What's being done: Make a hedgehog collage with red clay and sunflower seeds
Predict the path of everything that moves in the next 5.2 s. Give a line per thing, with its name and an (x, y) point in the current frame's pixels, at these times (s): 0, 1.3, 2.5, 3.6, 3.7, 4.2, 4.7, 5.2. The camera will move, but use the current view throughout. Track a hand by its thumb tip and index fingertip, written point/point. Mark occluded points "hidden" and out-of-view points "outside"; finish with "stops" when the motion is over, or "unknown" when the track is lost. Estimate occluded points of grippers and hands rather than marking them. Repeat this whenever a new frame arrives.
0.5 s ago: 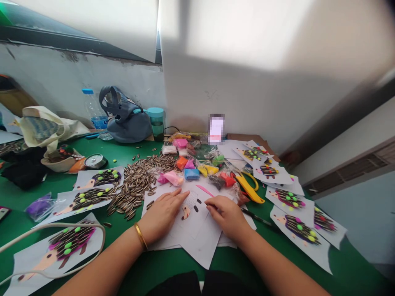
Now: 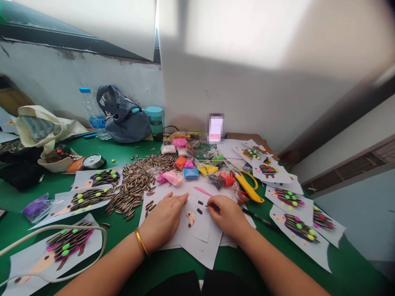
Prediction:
pink clay tool: (203, 192) (203, 192) (203, 192) (203, 192) (203, 192) (203, 192) (206, 194) (209, 199)
small dark clay piece: (208, 206) (204, 214) (209, 207) (206, 203) (206, 203) (205, 204) hidden hidden
right hand: (212, 208)/(208, 207) (208, 217)/(208, 220) (211, 210)/(210, 212) (209, 205)/(207, 207) (209, 205)/(208, 207) (207, 205)/(206, 208) (219, 195)/(216, 195) (214, 199)/(213, 200)

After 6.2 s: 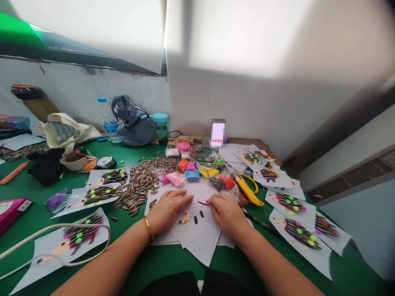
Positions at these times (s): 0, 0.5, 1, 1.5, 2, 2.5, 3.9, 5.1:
pink clay tool: (206, 205) (207, 203) (210, 200) (212, 199) (212, 199) (212, 199) (219, 205) (219, 205)
bag of dark brown clay: (217, 183) (217, 183) (217, 183) (217, 183) (217, 183) (217, 183) (218, 178) (197, 195)
left hand: (178, 206)/(194, 198) (179, 203)/(185, 198) (180, 201)/(184, 201) (180, 201)/(185, 201) (180, 201)/(184, 201) (180, 200)/(185, 199) (179, 190)/(185, 187) (188, 195)/(191, 192)
right hand: (212, 206)/(208, 207) (214, 204)/(213, 207) (218, 202)/(215, 204) (219, 201)/(215, 200) (219, 199)/(216, 198) (216, 200)/(215, 202) (219, 181)/(220, 177) (195, 203)/(194, 193)

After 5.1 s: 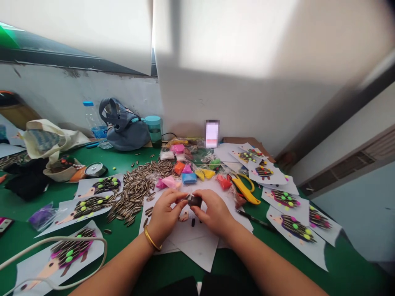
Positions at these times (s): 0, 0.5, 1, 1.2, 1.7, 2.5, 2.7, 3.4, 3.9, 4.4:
bag of dark brown clay: (194, 201) (213, 185) stops
bag of red clay: (224, 182) (223, 181) (222, 180) (224, 176) (195, 200) (195, 207) (195, 206) (195, 208) (198, 207) (198, 205)
left hand: (186, 201)/(189, 196) (177, 194)/(180, 190) (175, 193)/(179, 189) (175, 192)/(179, 189) (186, 202)/(187, 199) (184, 208)/(189, 211) (183, 207)/(189, 210) (187, 211)/(191, 208) (191, 210)/(191, 208) (185, 205)/(190, 195)
right hand: (193, 207)/(191, 197) (213, 185)/(213, 184) (224, 183)/(226, 183) (226, 179)/(227, 176) (194, 209)/(189, 189) (198, 207)/(194, 211) (195, 209)/(193, 210) (198, 211)/(198, 214) (199, 209)/(198, 208) (195, 207)/(193, 202)

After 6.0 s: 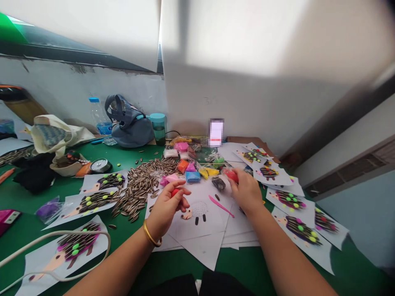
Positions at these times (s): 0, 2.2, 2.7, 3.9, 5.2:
piece of red clay: (177, 192) hidden (193, 204) (204, 211) (208, 221)
right hand: (232, 178)/(232, 169) (165, 279)/(153, 234) (201, 210)/(197, 185) (207, 222)/(204, 206) (208, 224)/(205, 224)

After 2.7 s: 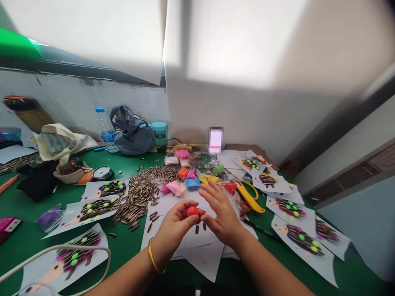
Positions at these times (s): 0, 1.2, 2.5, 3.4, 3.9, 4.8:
piece of red clay: (193, 212) (205, 219) (208, 229) (207, 228) (209, 230) (207, 234)
left hand: (201, 215)/(199, 206) (210, 225)/(209, 217) (209, 234)/(208, 222) (204, 232)/(206, 226) (206, 233)/(207, 221) (209, 237)/(209, 221)
right hand: (201, 218)/(198, 193) (207, 230)/(205, 214) (209, 232)/(206, 232) (206, 235)/(203, 236) (206, 233)/(203, 235) (206, 234)/(203, 238)

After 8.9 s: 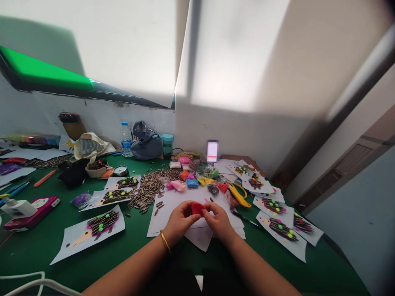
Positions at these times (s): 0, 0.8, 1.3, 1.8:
left hand: (201, 214)/(198, 205) (199, 214)/(198, 211) stops

